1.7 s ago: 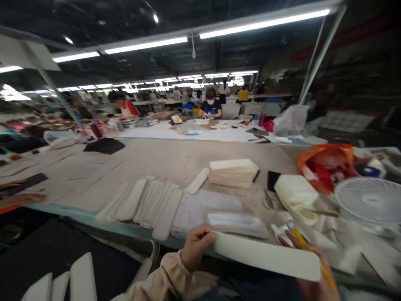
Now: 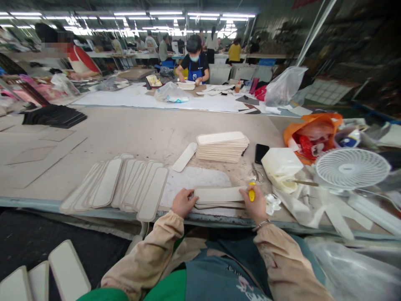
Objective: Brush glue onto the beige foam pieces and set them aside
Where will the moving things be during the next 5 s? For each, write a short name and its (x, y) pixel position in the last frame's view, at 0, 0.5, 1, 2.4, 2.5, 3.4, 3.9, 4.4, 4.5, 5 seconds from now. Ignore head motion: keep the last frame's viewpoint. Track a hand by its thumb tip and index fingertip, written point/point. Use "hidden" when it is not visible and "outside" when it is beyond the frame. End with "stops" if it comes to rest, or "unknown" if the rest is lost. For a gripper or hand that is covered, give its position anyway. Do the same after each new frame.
yellow-handled glue brush: (252, 191) (225, 195) (254, 199) (283, 202) (282, 200) (274, 195) (277, 195) (278, 193) (278, 193) (276, 188)
cream foam strip: (219, 195) (218, 195) (219, 195) (222, 193) (222, 192) (222, 192) (225, 194) (229, 194) (230, 193) (225, 190)
beige rounded backing piece: (219, 197) (219, 197) (221, 198) (226, 198) (225, 197) (224, 196) (225, 197) (229, 196) (230, 195) (225, 192)
left hand: (196, 197)/(195, 193) (197, 196)/(194, 192) (198, 195)/(195, 193) (194, 181)/(193, 180) (193, 181)/(193, 180) (194, 191)/(191, 190) (196, 194)/(191, 193) (199, 196)/(197, 192) (200, 197)/(197, 192) (202, 196)/(199, 188)
right hand: (243, 189)/(248, 191) (219, 206)/(221, 204) (245, 203)/(247, 202) (268, 203)/(277, 204) (267, 202)/(277, 202) (260, 198)/(270, 197) (262, 196)/(275, 195) unknown

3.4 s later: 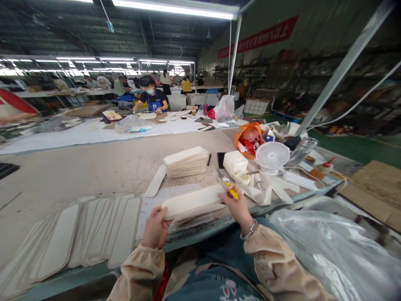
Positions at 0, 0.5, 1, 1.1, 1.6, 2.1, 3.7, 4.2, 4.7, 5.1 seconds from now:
yellow-handled glue brush: (229, 188) (231, 187) (232, 186) (232, 186) (229, 183) (229, 180) (224, 150) (215, 169) (207, 187) (202, 200)
cream foam strip: (193, 201) (196, 201) (200, 200) (201, 199) (196, 198) (198, 195) (185, 154) stops
beige rounded backing piece: (193, 202) (195, 203) (198, 202) (199, 201) (195, 199) (197, 196) (185, 155) stops
left hand: (167, 207)/(165, 208) (170, 210)/(166, 211) (173, 211)/(171, 209) (174, 211)/(172, 208) (175, 210)/(173, 205) (176, 207)/(173, 202) (177, 166)/(173, 152) (175, 163)/(175, 151) (178, 211)/(173, 197) (183, 224)/(178, 203)

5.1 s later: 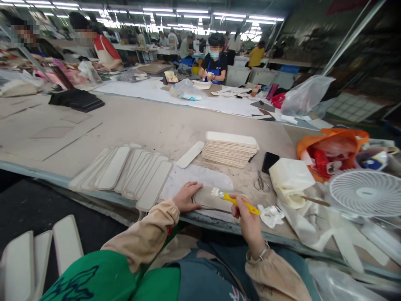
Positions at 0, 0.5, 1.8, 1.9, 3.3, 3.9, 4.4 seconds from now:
yellow-handled glue brush: (233, 200) (215, 196) (221, 202) (231, 205) (253, 212) (234, 211) (242, 218)
right hand: (240, 198)/(232, 198) (216, 192)/(213, 195) (221, 198)/(218, 201) (232, 201)/(228, 203) (253, 207)/(249, 209) (232, 214)/(229, 209) (239, 218)/(237, 214)

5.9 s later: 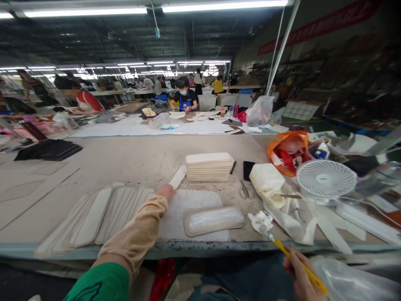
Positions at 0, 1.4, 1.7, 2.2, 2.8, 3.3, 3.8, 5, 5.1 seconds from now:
yellow-handled glue brush: (288, 254) (250, 210) (248, 211) (246, 211) (244, 211) (244, 212) stops
cream foam strip: (178, 176) (216, 217) stops
left hand: (177, 190)/(173, 190) (185, 209)/(187, 212) (183, 222)/(185, 222) (186, 229)/(190, 225) (190, 226)/(189, 217) (189, 226)/(190, 218) (193, 233)/(192, 223) stops
right hand: (294, 257)/(286, 251) (241, 211)/(248, 211) (239, 211)/(245, 211) (237, 212)/(244, 211) stops

